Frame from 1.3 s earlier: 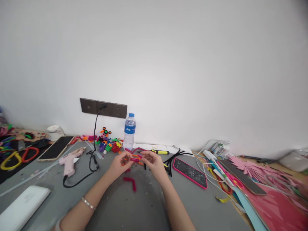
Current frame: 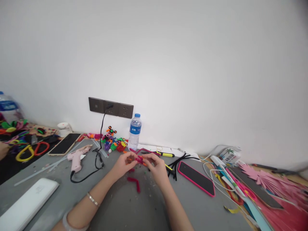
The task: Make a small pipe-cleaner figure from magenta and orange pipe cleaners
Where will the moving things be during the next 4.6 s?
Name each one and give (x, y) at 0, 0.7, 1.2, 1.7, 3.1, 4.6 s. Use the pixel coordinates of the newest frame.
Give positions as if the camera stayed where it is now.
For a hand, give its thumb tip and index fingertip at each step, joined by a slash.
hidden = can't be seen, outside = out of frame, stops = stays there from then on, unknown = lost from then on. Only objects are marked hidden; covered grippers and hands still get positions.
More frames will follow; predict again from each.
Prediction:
right hand: (144, 159)/(141, 157) (143, 159)/(143, 158) (142, 160)/(141, 160) (141, 161)/(140, 161) (141, 161)/(141, 163) (140, 161)/(140, 164)

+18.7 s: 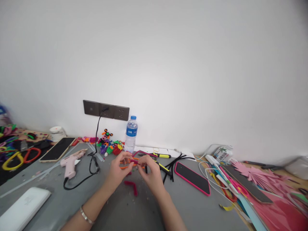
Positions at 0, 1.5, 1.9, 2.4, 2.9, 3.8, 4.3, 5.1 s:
left hand: (132, 163)/(131, 157) (133, 163)/(134, 159) (133, 164)/(133, 163) (133, 164)/(133, 164) (133, 163)/(133, 163) (132, 163)/(132, 164) (133, 164)/(133, 161) (135, 166)/(133, 166)
right hand: (141, 165)/(139, 167) (139, 162)/(140, 162) (140, 162)/(139, 160) (139, 162)/(140, 161) (141, 162)/(141, 161) (140, 163)/(141, 161) (139, 164)/(140, 163) (139, 164)/(139, 163)

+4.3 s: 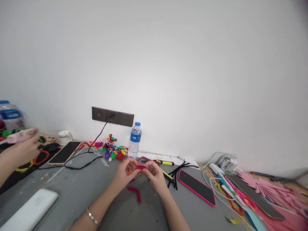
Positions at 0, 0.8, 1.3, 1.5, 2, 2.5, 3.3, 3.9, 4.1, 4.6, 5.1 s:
left hand: (137, 169)/(137, 166) (139, 172)/(138, 171) (139, 173)/(138, 172) (140, 173)/(138, 172) (140, 173)/(139, 172) (139, 171)/(138, 171) (137, 171)/(137, 170) (137, 171)/(136, 171) (138, 171)/(136, 171) (136, 171)/(136, 170) (137, 167)/(138, 166)

